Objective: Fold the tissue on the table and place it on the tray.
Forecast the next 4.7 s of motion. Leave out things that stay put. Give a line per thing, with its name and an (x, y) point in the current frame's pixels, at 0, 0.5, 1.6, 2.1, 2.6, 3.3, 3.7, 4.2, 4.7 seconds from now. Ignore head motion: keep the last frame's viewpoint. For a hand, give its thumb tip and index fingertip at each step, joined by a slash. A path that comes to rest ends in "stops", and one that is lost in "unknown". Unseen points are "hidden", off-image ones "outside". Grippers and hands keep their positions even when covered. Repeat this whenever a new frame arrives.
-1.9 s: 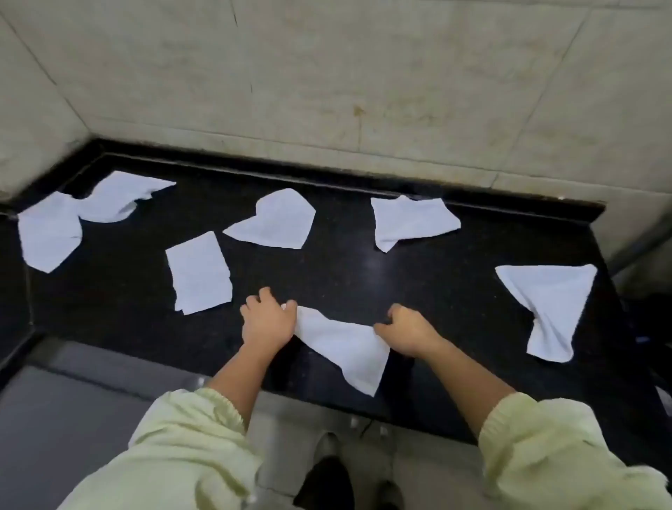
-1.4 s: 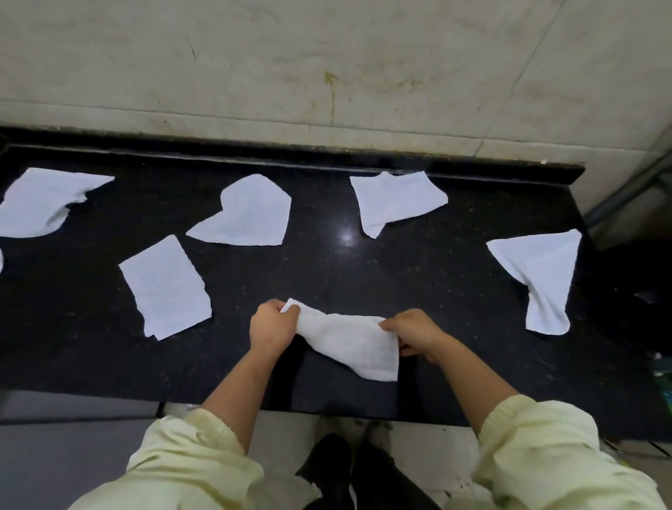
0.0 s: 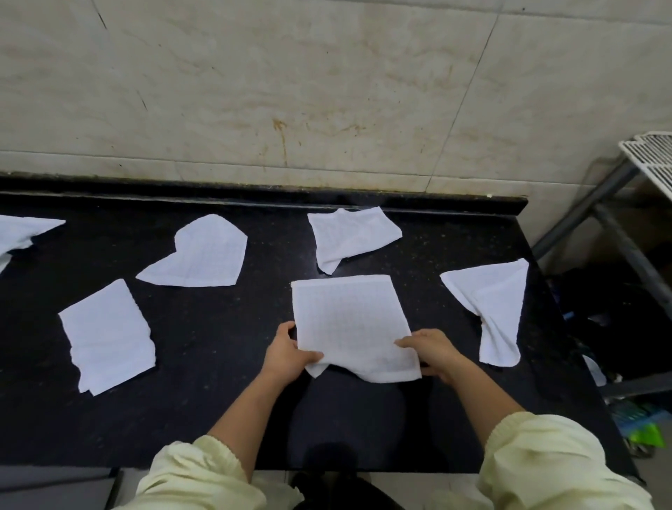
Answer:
white square tissue: (353, 326) (352, 334) (349, 315) (346, 312) (347, 311) (352, 336) (350, 336) (314, 336) (317, 336)
left hand: (321, 354)/(296, 325) (312, 376)/(314, 351) (300, 301)/(300, 311) (298, 296)/(290, 302) (308, 319)/(288, 323) (306, 354)/(294, 360) (301, 346)/(292, 343) (298, 347)/(291, 344) (294, 344)/(291, 343)
right hand: (396, 344)/(401, 345) (406, 366)/(416, 355) (396, 298)/(396, 310) (393, 293)/(402, 304) (389, 311)/(409, 327) (396, 342)/(404, 342) (397, 326)/(402, 326) (317, 329)/(317, 329) (312, 338)/(314, 338)

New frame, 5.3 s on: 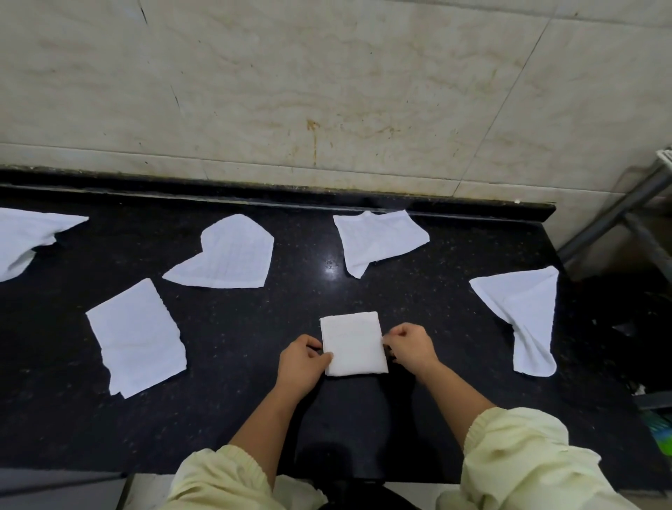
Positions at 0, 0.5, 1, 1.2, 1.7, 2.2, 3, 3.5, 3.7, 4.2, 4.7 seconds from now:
white square tissue: (353, 344) (350, 336) (405, 308) (447, 306) (629, 232) outside outside outside outside stops
left hand: (329, 353)/(321, 347) (330, 348)/(326, 344) (396, 307)/(398, 304) (443, 297)/(443, 287) outside outside outside outside outside (525, 273)/(526, 274) (533, 358)/(526, 364)
right hand: (386, 342)/(386, 344) (367, 331)/(372, 327) (432, 300)/(427, 291) (485, 309)/(481, 304) outside outside outside outside outside (580, 271)/(589, 281) (523, 324)/(534, 326)

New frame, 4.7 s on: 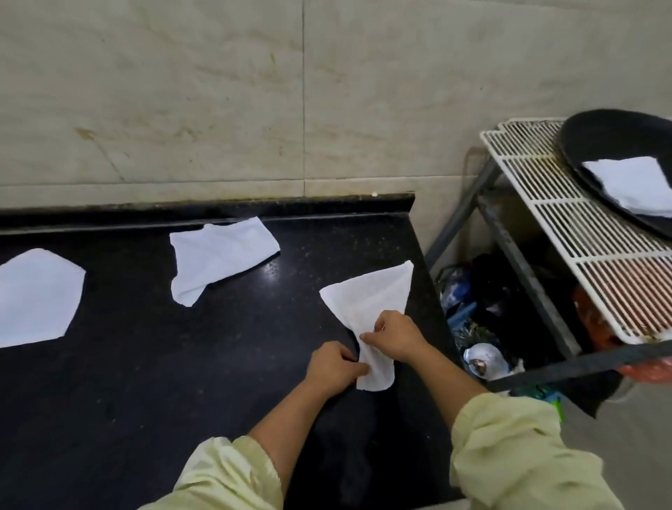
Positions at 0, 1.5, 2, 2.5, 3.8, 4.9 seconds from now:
white square tissue: (372, 312) (272, 289) (254, 250) (279, 328) (284, 323) (282, 319)
left hand: (365, 372)/(354, 381) (217, 273)/(222, 269) (169, 260)/(148, 250) (229, 374)/(232, 382) (224, 315)/(220, 329) (232, 349)/(216, 351)
right hand: (361, 335)/(375, 334) (305, 251)/(304, 255) (297, 228)/(308, 245) (335, 321)/(336, 334) (325, 287)/(319, 285) (326, 316)/(332, 318)

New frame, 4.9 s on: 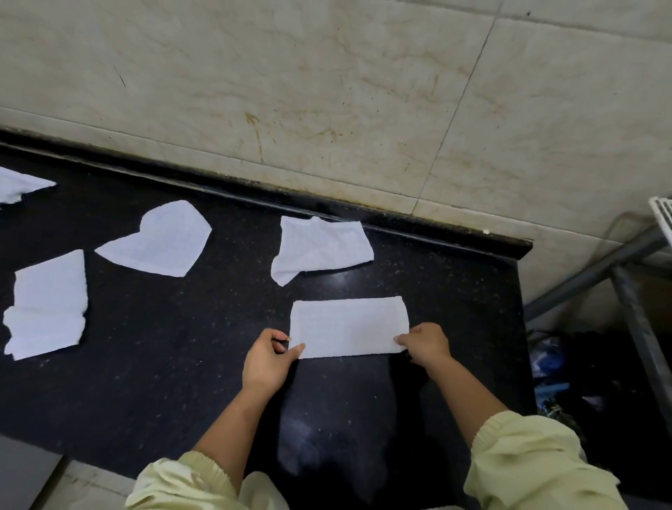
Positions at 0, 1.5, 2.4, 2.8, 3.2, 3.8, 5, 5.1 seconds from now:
white square tissue: (349, 327) (315, 322) (318, 327) (315, 327) (321, 308) (397, 287) outside outside
left hand: (302, 344)/(288, 341) (292, 341)/(287, 340) (293, 337)/(288, 323) (290, 344)/(290, 332) (309, 302)/(322, 320) (376, 291)/(376, 264) outside outside
right hand: (398, 340)/(405, 345) (300, 332)/(304, 329) (333, 323)/(340, 327) (331, 318)/(334, 313) (337, 295)/(334, 293) (422, 288)/(420, 269) outside outside

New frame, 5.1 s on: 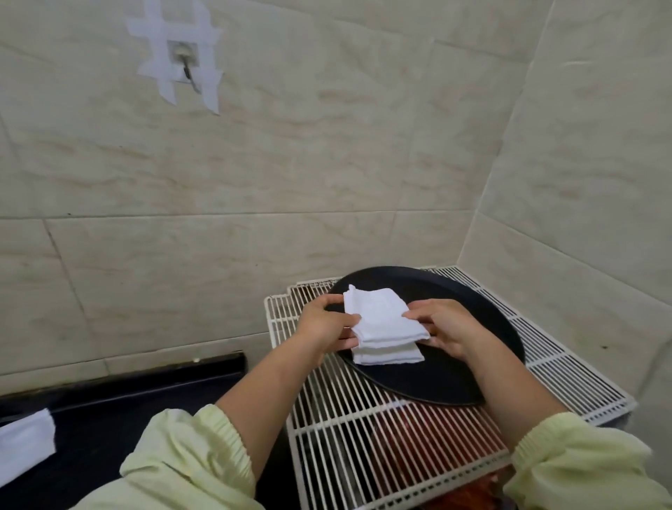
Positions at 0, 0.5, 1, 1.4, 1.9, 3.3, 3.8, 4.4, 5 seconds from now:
white square tissue: (382, 318) (387, 329) (375, 336) (375, 336) hidden hidden hidden hidden hidden
white square tissue: (23, 444) (23, 444) (23, 444) (23, 444) (19, 455) outside outside outside outside
left hand: (359, 319)/(350, 301) (366, 333)/(348, 307) (306, 301)/(301, 288) (82, 383)/(90, 371) outside outside outside outside outside
right hand: (406, 320)/(401, 313) (412, 333)/(409, 327) (351, 302)/(350, 298) (163, 361)/(164, 366) outside (10, 481)/(20, 489) outside outside outside

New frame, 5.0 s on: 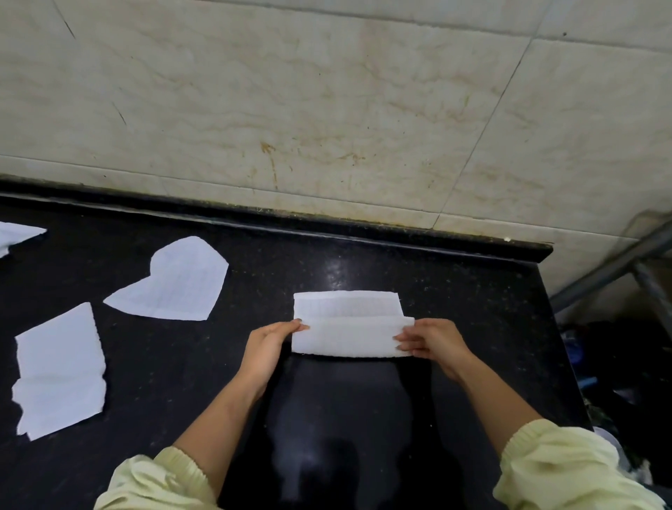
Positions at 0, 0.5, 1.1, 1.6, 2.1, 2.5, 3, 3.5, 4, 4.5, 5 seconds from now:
white square tissue: (350, 325) (350, 322) (349, 321) (348, 318) (350, 345) (351, 348) (338, 348) (323, 351) stops
left hand: (299, 323)/(310, 327) (302, 316)/(307, 301) (300, 315)/(291, 296) (302, 326)/(296, 337) (302, 372)/(290, 363) (294, 361)/(285, 358) (294, 363)/(288, 358) (296, 363)/(287, 359) (290, 363)/(286, 359) (302, 361)/(285, 350) (297, 365)/(283, 351)
right hand: (407, 330)/(401, 332) (399, 300)/(396, 303) (400, 293)/(406, 306) (395, 321)/(400, 332) (406, 359)/(416, 354) (405, 344)/(412, 342) (366, 337)/(372, 316) (307, 349)/(310, 335) (298, 354)/(297, 346) (342, 390)/(355, 376) (349, 370)/(359, 378)

